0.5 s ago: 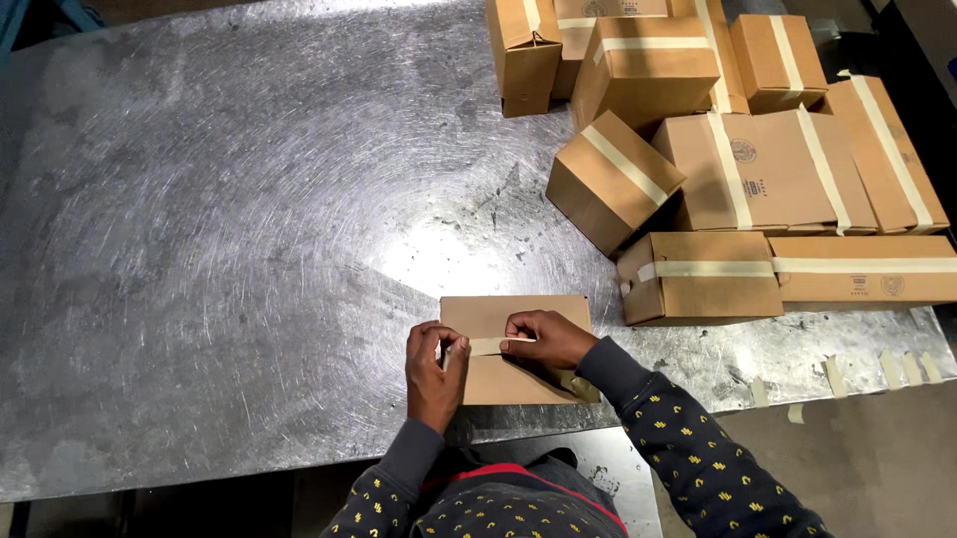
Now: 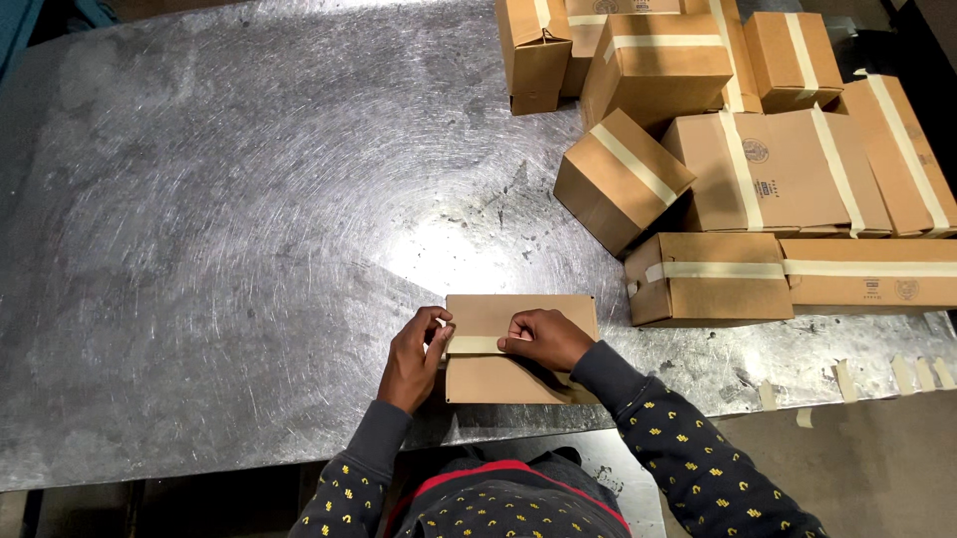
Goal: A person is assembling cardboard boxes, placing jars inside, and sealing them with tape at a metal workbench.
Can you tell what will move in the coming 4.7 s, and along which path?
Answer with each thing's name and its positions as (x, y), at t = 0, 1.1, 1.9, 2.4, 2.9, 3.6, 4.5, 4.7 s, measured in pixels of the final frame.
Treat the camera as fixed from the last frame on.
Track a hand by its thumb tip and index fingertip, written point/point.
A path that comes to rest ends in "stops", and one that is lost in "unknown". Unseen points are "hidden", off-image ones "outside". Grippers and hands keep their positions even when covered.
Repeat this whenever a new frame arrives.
small brown cardboard box: (522, 348) (522, 349) (522, 346) (519, 347) (518, 347) (516, 347) (510, 333) (478, 281)
strip of cream masking tape: (493, 345) (496, 345) (533, 345) (531, 345) (525, 345) (522, 347) (510, 331) (480, 275)
left hand: (449, 329)/(449, 319) (460, 353)/(461, 325) (494, 371)/(498, 331) (494, 373)/(500, 333) (519, 378)/(523, 333) (472, 368)/(451, 323) (460, 362)/(431, 321) (432, 313)/(406, 281)
right hand: (503, 347)/(515, 347) (492, 339)/(514, 339) (581, 340)/(599, 346) (582, 338)/(611, 343) (602, 354)/(599, 341) (580, 363)/(590, 333) (577, 354)/(570, 347) (543, 305)/(547, 296)

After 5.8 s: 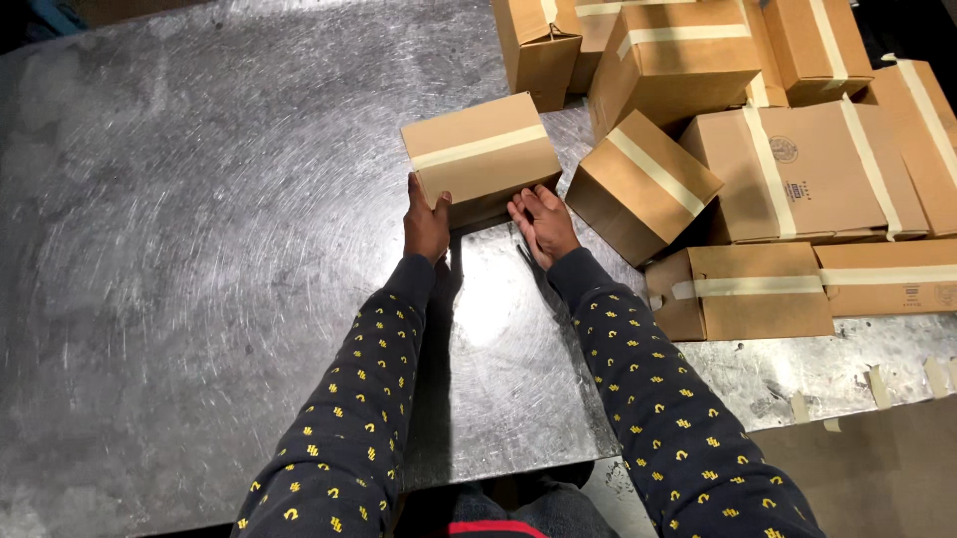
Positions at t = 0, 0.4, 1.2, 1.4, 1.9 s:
small brown cardboard box: (480, 157) (521, 129) stops
strip of cream masking tape: (480, 146) (522, 119) stops
left hand: (444, 192)/(410, 175) (483, 167)/(455, 146) (480, 213)/(467, 193) (463, 311)/(461, 287) (435, 416)/(426, 382)
right hand: (524, 190)/(532, 185) (531, 171)/(541, 175) (528, 245)/(535, 226) (534, 311)/(534, 286) (596, 384)/(591, 345)

